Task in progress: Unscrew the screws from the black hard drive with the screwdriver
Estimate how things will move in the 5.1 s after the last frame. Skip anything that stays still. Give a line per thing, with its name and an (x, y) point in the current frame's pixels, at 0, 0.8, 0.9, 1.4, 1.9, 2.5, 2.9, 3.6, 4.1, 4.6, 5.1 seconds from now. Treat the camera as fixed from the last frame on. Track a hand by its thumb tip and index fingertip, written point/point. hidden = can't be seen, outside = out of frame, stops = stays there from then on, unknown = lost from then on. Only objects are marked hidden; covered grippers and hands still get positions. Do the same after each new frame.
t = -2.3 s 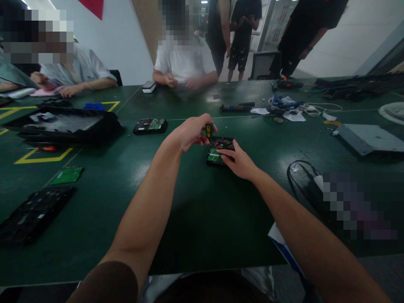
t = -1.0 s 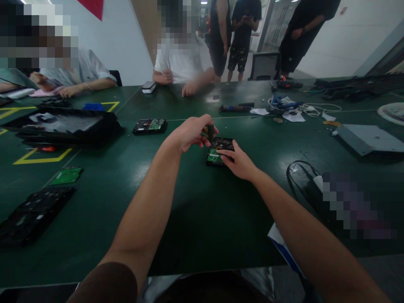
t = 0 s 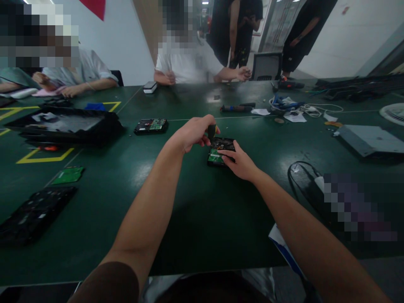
left hand: (216, 120)/(218, 131) (215, 119)/(217, 126) (215, 118)/(216, 122) (221, 115)/(217, 121) (222, 115)/(215, 125) (224, 120)/(223, 128) (223, 120)/(226, 126) (220, 118)/(222, 127) (222, 121)/(223, 127) (222, 121)/(222, 128) (221, 121)/(216, 129)

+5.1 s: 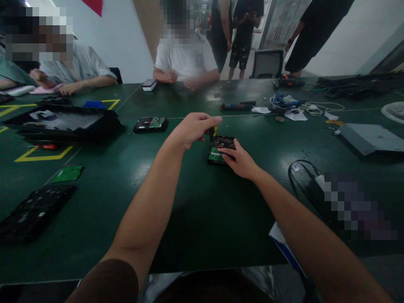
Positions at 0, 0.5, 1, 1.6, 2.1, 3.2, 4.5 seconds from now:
left hand: (221, 119)/(217, 127) (224, 125)/(225, 131) (220, 119)/(221, 126) (219, 119)/(220, 126) (221, 121)/(223, 127) (225, 120)/(225, 128) (221, 122)/(222, 126)

